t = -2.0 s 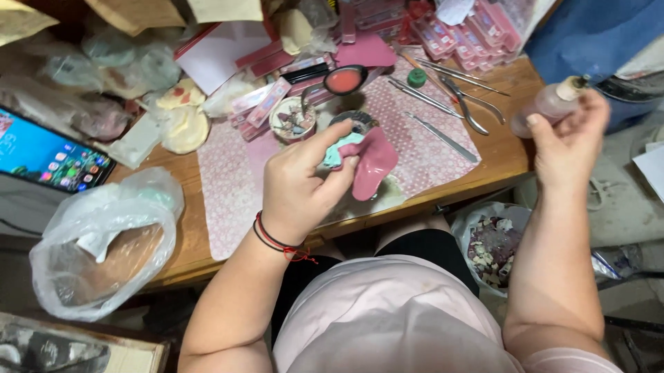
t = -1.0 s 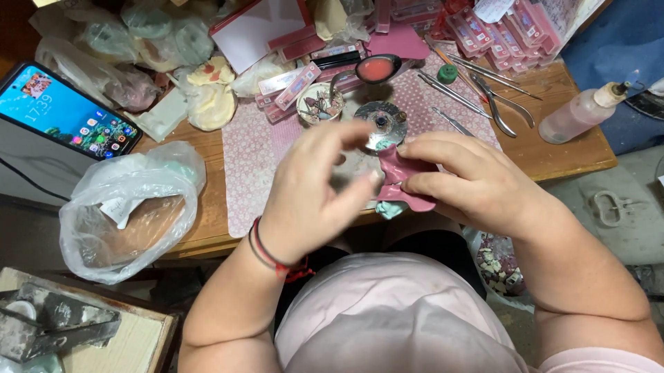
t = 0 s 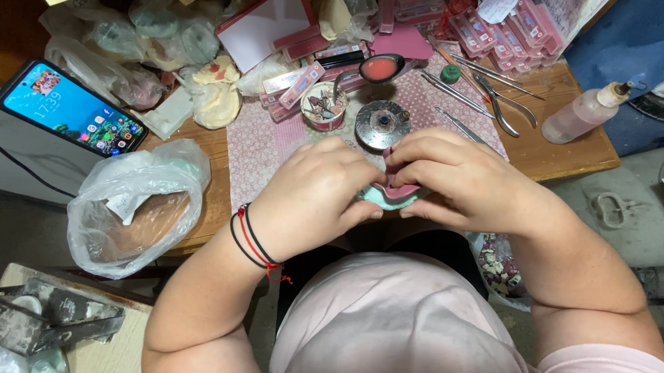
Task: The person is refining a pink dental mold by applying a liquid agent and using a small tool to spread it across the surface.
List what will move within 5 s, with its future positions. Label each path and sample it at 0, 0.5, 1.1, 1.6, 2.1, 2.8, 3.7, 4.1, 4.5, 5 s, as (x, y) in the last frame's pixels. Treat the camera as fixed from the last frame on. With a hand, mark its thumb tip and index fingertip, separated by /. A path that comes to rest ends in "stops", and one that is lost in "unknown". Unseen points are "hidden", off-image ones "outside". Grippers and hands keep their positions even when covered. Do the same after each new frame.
teal dental mold with pink wax sheet: (394, 189) (393, 183) (386, 182) (390, 185) (395, 185) (398, 195) (413, 172) (400, 199) (418, 190) (426, 185)
left hand: (383, 213)/(378, 185) (392, 196)/(369, 185) (379, 212)/(371, 179) (386, 219)/(388, 180) (393, 221)/(387, 186) (388, 231)/(385, 205) (408, 232)/(404, 165) (398, 189)/(407, 144) (415, 178)/(428, 142) (421, 169)/(435, 132)
right hand: (401, 211)/(392, 183) (396, 201)/(393, 176) (395, 199)/(390, 176) (398, 206)/(386, 177) (403, 207)/(392, 177) (414, 219)/(397, 193) (420, 191)/(409, 165) (402, 202)/(399, 192) (418, 208)/(415, 196) (433, 197)/(428, 185)

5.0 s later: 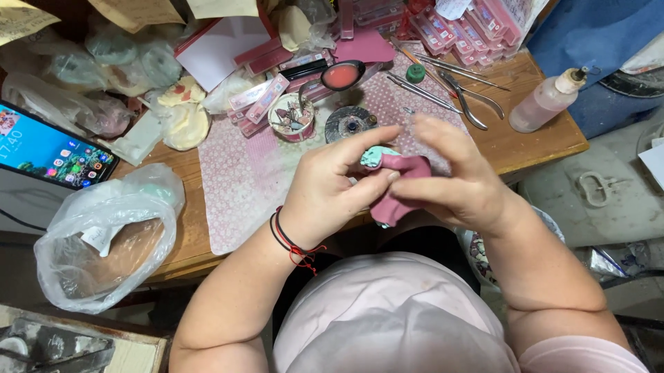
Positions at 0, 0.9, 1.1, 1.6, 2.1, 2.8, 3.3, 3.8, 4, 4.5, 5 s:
teal dental mold with pink wax sheet: (394, 186) (355, 129) (351, 128) (346, 128) (352, 133) (364, 151) (377, 166) (380, 183) (381, 189) (378, 186) (369, 205)
plastic bottle of pink liquid with nozzle: (544, 103) (473, 145) (416, 170) (392, 189) (407, 167) (548, 108) (531, 108) stops
left hand: (387, 172)/(397, 133) (341, 124)/(335, 94) (340, 125)/(331, 95) (335, 124)/(325, 95) (339, 129)/(334, 102) (355, 143)/(350, 117) (368, 162)/(368, 137) (375, 173)/(374, 153) (379, 181)/(375, 159) (378, 182)/(382, 124) (326, 158)/(337, 124)
right hand: (404, 198)/(396, 187) (453, 162)/(493, 132) (398, 193)/(433, 148) (381, 209)/(404, 168) (393, 182)/(424, 145) (530, 116)/(572, 93) (409, 194)/(430, 135) (389, 199)/(400, 155) (394, 219)/(399, 166) (398, 221)/(406, 191) (382, 235)/(377, 195)

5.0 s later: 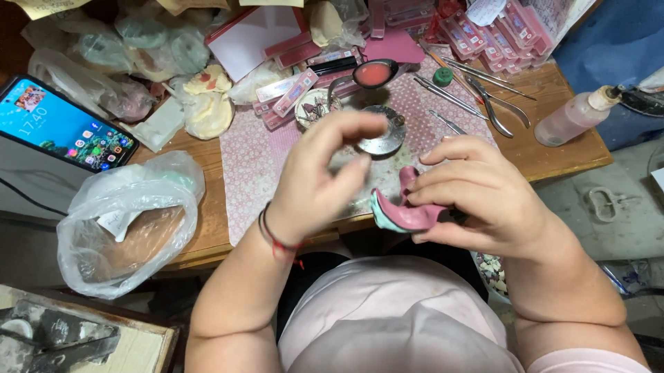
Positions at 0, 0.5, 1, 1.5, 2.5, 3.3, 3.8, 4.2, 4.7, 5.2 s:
teal dental mold with pink wax sheet: (405, 207) (416, 207) (417, 222) (408, 237) (411, 203) (405, 205) (411, 224) (418, 207) (414, 194) (413, 194)
left hand: (365, 157)/(379, 123) (406, 226)/(409, 188) (398, 230)/(417, 223) (377, 242)/(390, 239) (378, 201)/(388, 176) (392, 253)/(394, 208) (391, 262)/(388, 239) (393, 252)/(390, 205) (389, 204)/(373, 176) (390, 204)/(386, 179)
right hand: (416, 238)/(414, 197) (412, 236)/(424, 183) (417, 257)/(417, 198) (419, 270)/(416, 226) (426, 236)/(431, 211) (415, 219)/(410, 219) (414, 244)/(413, 249) (423, 223)/(415, 232) (408, 242)/(464, 227) (437, 185)/(437, 159)

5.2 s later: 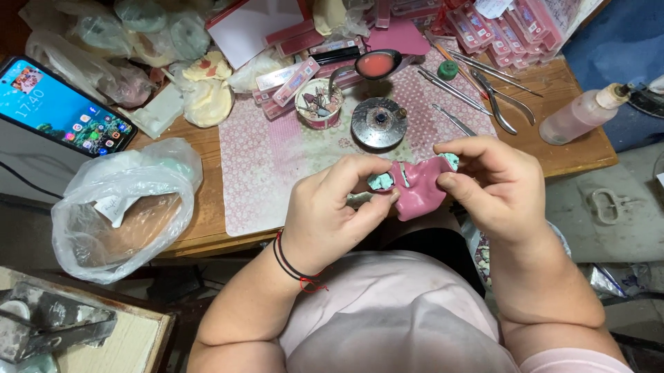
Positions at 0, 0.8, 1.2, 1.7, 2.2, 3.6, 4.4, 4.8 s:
teal dental mold with pink wax sheet: (415, 184) (397, 170) (376, 157) (369, 153) (379, 150) (354, 162) (350, 163) (345, 157)
plastic bottle of pink liquid with nozzle: (580, 116) (580, 116) (580, 116) (502, 159) (420, 185) (577, 114) (566, 116) (566, 116)
flat-handled metal scalpel: (456, 122) (456, 122) (456, 122) (456, 122) (456, 122) (456, 122) (464, 157) (468, 177)
left hand: (390, 194)/(388, 168) (416, 197)/(386, 123) (396, 194)/(358, 111) (385, 171)/(338, 118) (388, 155)/(357, 112) (374, 190)/(342, 133) (369, 182)/(343, 132) (363, 181)/(340, 127)
right hand: (440, 177)/(441, 150) (422, 187)/(430, 164) (572, 120)/(650, 94) (477, 186)/(514, 150) (406, 207)/(428, 162) (562, 124)/(616, 96) (490, 148)/(471, 120) (468, 190)/(456, 176)

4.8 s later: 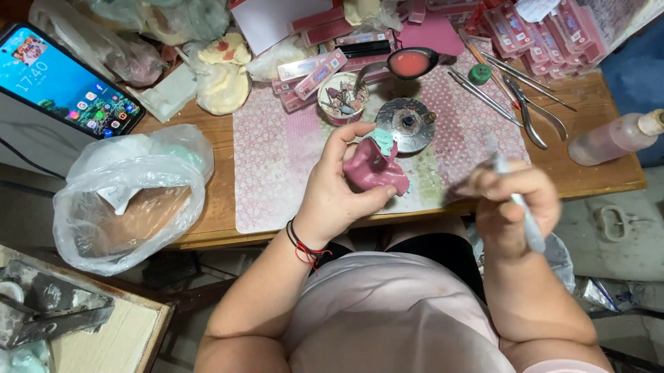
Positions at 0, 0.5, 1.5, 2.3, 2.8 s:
flat-handled metal scalpel: (516, 202) (438, 201) (430, 199) (451, 191) (463, 197)
left hand: (392, 191)/(373, 131) (388, 186)/(369, 129) (390, 189)/(374, 135) (393, 195)/(384, 138) (390, 197)/(381, 147)
right hand: (510, 214)/(493, 195) (402, 187)/(422, 193) (394, 186)/(411, 195) (416, 189)/(432, 188) (432, 197)/(448, 196)

